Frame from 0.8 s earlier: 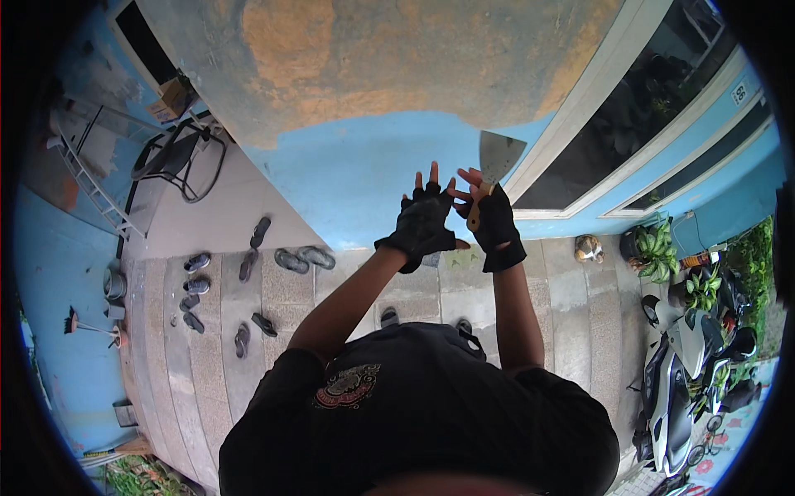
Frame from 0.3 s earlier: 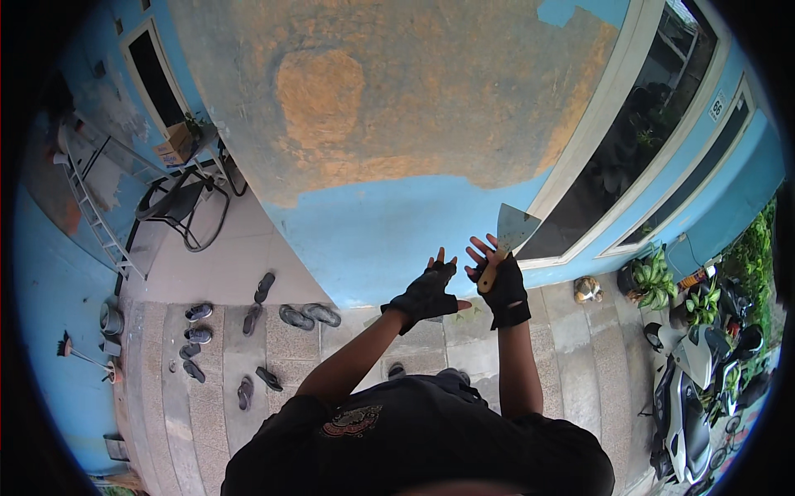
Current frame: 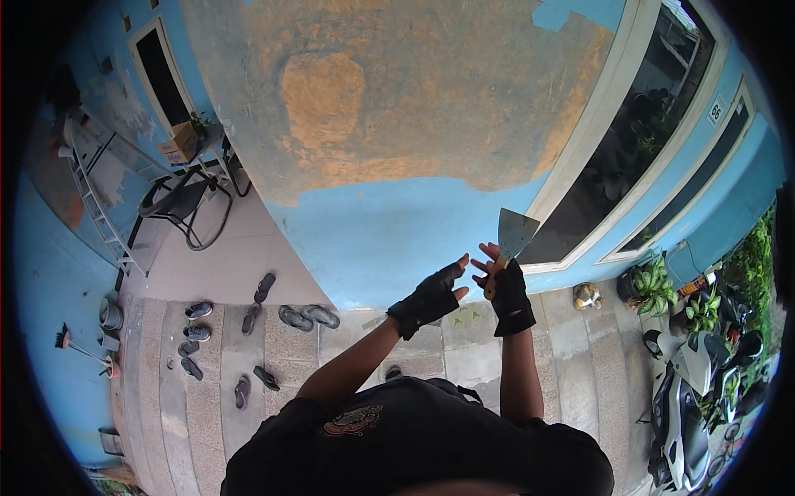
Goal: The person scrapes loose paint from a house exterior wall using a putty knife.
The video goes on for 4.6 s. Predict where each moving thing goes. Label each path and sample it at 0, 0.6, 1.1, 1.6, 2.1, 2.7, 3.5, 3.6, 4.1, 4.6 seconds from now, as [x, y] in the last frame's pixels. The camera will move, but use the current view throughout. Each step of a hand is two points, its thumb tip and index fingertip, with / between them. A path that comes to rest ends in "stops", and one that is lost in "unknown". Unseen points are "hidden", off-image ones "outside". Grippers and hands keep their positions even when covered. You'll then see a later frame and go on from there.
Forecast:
putty knife with wooden handle: [507, 252] [534, 286] [564, 307] [572, 303] [561, 313] [563, 298] [510, 206] [518, 196] [552, 96] [555, 71]
left hand: [464, 296]/[465, 259] [498, 293]/[512, 289] [494, 291]/[515, 290] [492, 294]/[521, 290] [489, 305]/[515, 296] [490, 282]/[521, 270] [510, 187]/[508, 190] [517, 172]/[515, 176] [548, 67]/[556, 84] [545, 35]/[556, 54]
right hand: [489, 261]/[487, 244] [526, 297]/[519, 274] [553, 312]/[548, 284] [557, 307]/[558, 282] [555, 326]/[543, 295] [553, 300]/[552, 275] [511, 221]/[504, 219] [522, 212]/[513, 207] [557, 115]/[557, 118] [559, 82]/[564, 70]

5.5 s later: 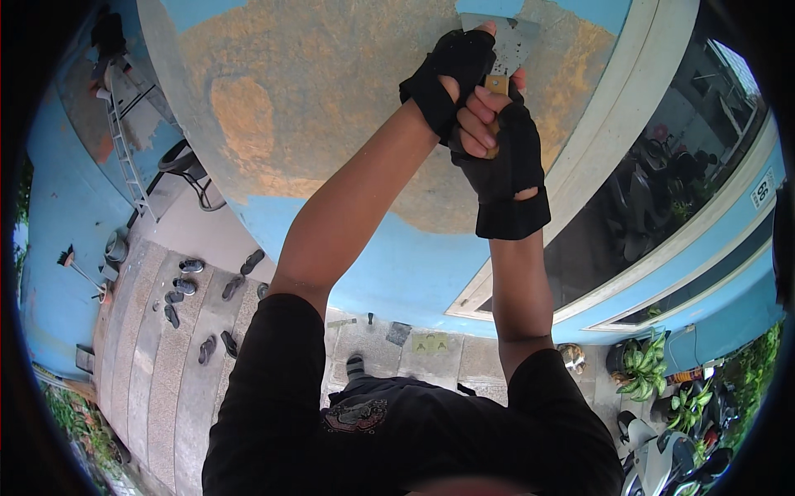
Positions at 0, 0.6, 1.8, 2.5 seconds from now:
right hand: [490, 99]/[497, 102] [480, 87]/[501, 71] [480, 93]/[497, 82] [482, 87]/[493, 80]

